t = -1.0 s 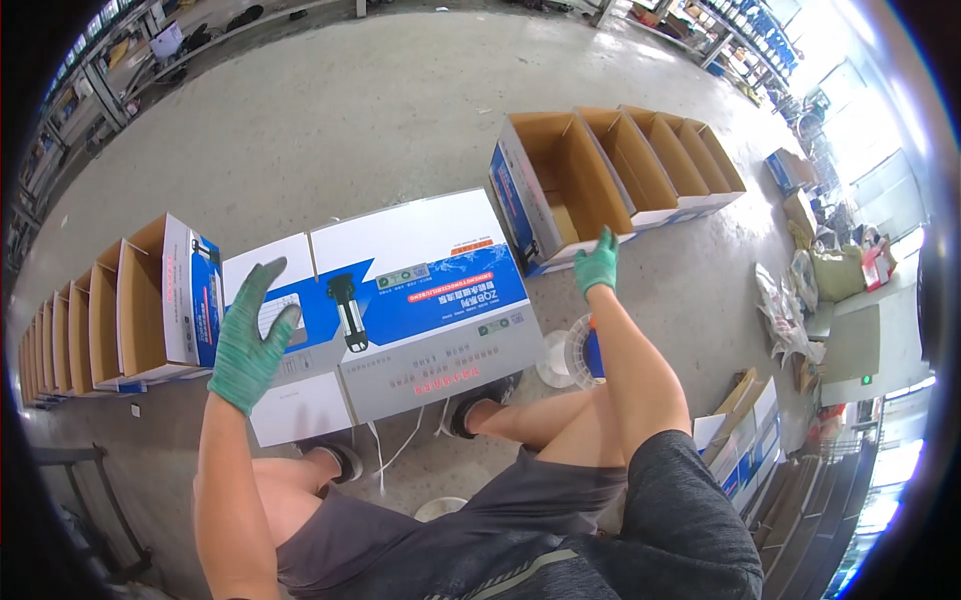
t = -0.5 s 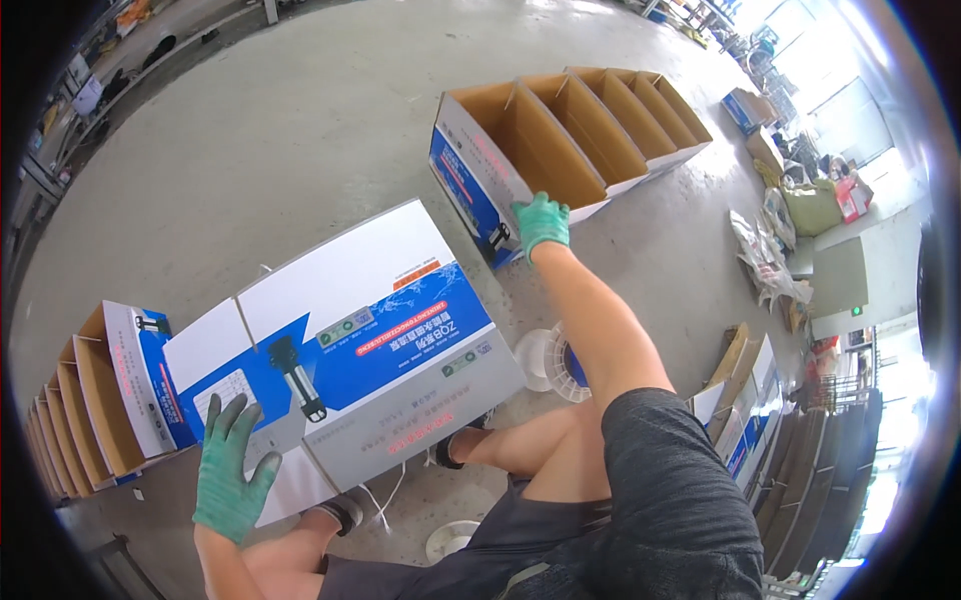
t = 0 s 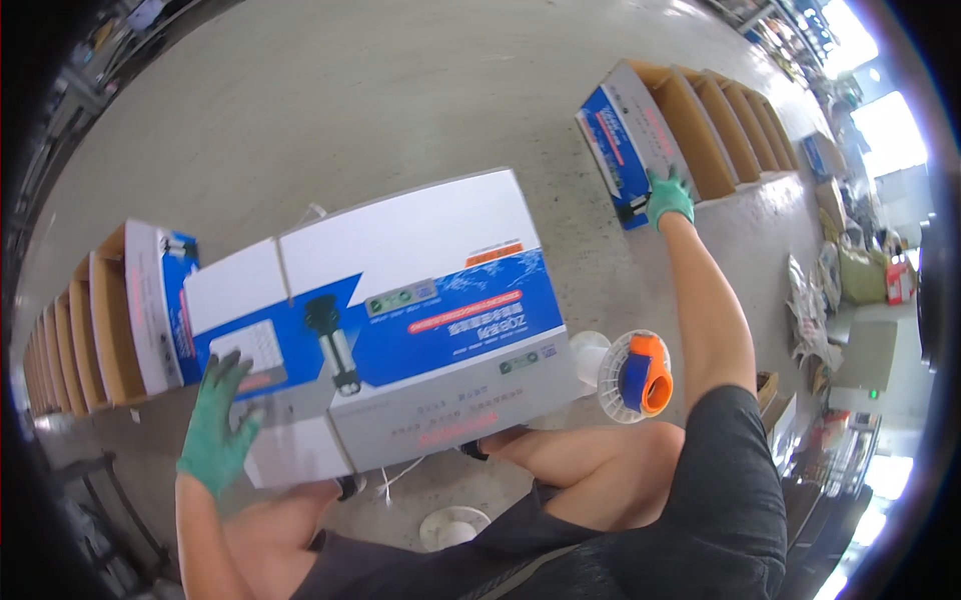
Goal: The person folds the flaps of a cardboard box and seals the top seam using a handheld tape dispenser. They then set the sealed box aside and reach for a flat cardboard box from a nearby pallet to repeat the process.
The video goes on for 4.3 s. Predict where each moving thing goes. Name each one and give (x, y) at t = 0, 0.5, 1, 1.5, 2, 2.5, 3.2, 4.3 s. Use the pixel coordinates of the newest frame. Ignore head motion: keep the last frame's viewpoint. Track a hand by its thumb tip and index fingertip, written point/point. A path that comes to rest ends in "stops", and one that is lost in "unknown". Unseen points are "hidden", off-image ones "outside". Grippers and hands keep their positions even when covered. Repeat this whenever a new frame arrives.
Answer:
white and blue printed cardboard box: (383, 330) (374, 324) (358, 314) (239, 455) (244, 455) (279, 377) (284, 389) (316, 400)
open white and blue carton with brown interior: (643, 142) (647, 426) stops
left hand: (257, 416)/(244, 365) (240, 368)/(232, 358) (184, 338)/(196, 339) (50, 422)/(57, 382) (53, 455)/(54, 397) (84, 374)/(84, 295) (99, 398)/(104, 321) (167, 407)/(150, 358)
right hand: (651, 201)/(649, 174) (563, 292)/(576, 275) (562, 254)/(578, 260) (807, 267)/(747, 186) (663, 305)/(645, 254) (619, 287)/(584, 223) (467, 393)/(472, 312) (499, 285)/(470, 225)

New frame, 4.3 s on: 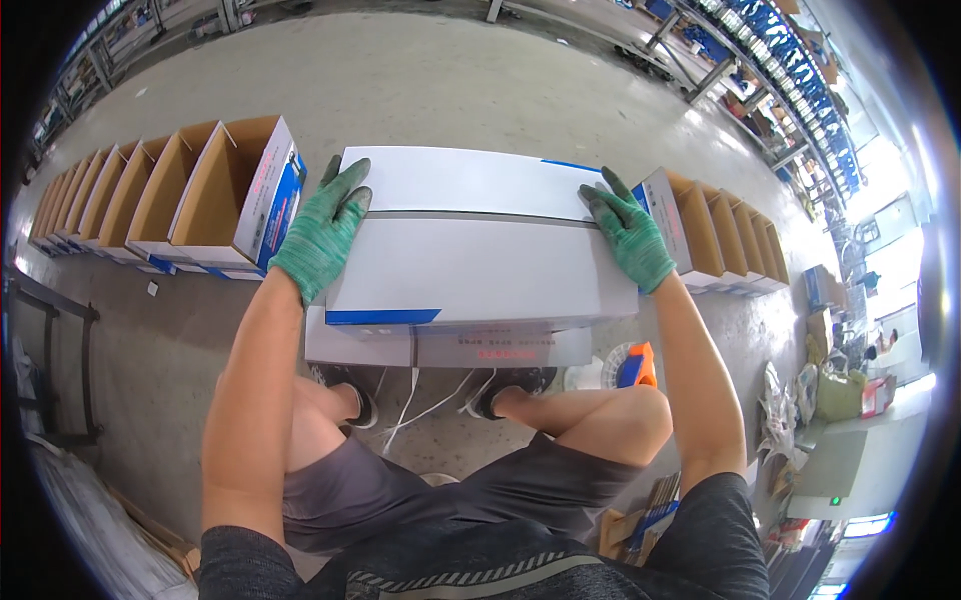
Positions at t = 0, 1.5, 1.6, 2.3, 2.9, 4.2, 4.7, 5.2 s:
white and blue printed cardboard box: (480, 240) (481, 252) (482, 254) (469, 249) (469, 249) (483, 245) (508, 249) (504, 241)
blue and orange tape dispenser: (635, 367) (593, 183) (538, 193) (520, 210) (526, 203) (612, 206) (675, 242) hidden
left hand: (370, 197)/(371, 168) (359, 215)/(359, 177) (363, 215)/(364, 177) (417, 194)/(444, 207) (462, 199)/(470, 207) (399, 293)/(413, 187) (388, 295)/(417, 219) (623, 275)/(621, 239)
right hand: (592, 216)/(584, 190) (619, 172)/(594, 153) (554, 182)/(535, 163) (557, 197)/(539, 184) (549, 194)/(533, 189) (620, 208)/(624, 202) (662, 245)/(672, 232) (622, 291)/(628, 277)

